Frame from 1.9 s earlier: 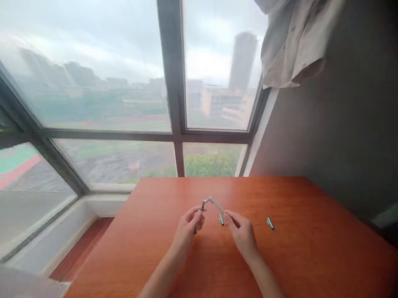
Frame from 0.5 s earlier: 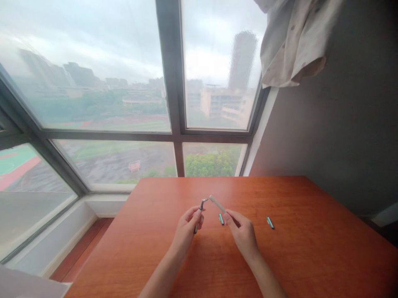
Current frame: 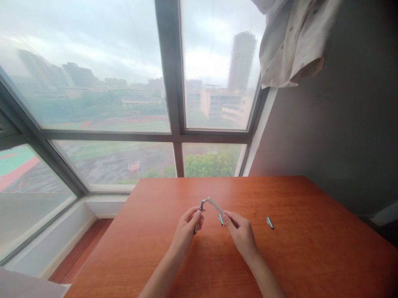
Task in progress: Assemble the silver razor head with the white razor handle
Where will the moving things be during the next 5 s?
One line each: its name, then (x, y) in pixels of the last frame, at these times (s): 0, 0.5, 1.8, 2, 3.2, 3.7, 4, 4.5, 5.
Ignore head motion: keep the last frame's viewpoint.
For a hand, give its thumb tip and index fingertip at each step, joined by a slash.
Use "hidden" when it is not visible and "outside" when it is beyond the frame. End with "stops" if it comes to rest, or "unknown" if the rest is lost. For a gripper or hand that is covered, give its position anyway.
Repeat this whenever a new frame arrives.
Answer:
right hand: (225, 216)/(220, 217) (225, 215)/(220, 216) (224, 217)/(218, 218) (225, 216)/(219, 218) (226, 217)/(221, 223) (226, 217)/(223, 225) (226, 216)/(223, 224) (226, 216)/(221, 222) (225, 218)/(220, 221)

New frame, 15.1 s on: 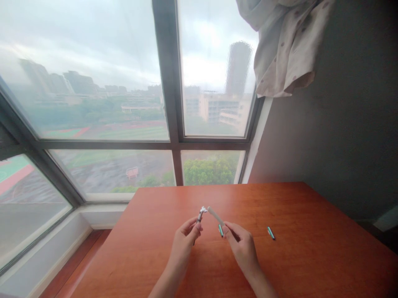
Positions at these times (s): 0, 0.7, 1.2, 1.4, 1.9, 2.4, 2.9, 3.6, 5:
right hand: (225, 228)/(220, 229) (225, 228)/(220, 231) (225, 228)/(220, 232) (225, 227)/(220, 233) (225, 227)/(221, 233) (226, 227)/(222, 235) (227, 227)/(221, 233) (228, 226)/(222, 232) (225, 229)/(222, 239)

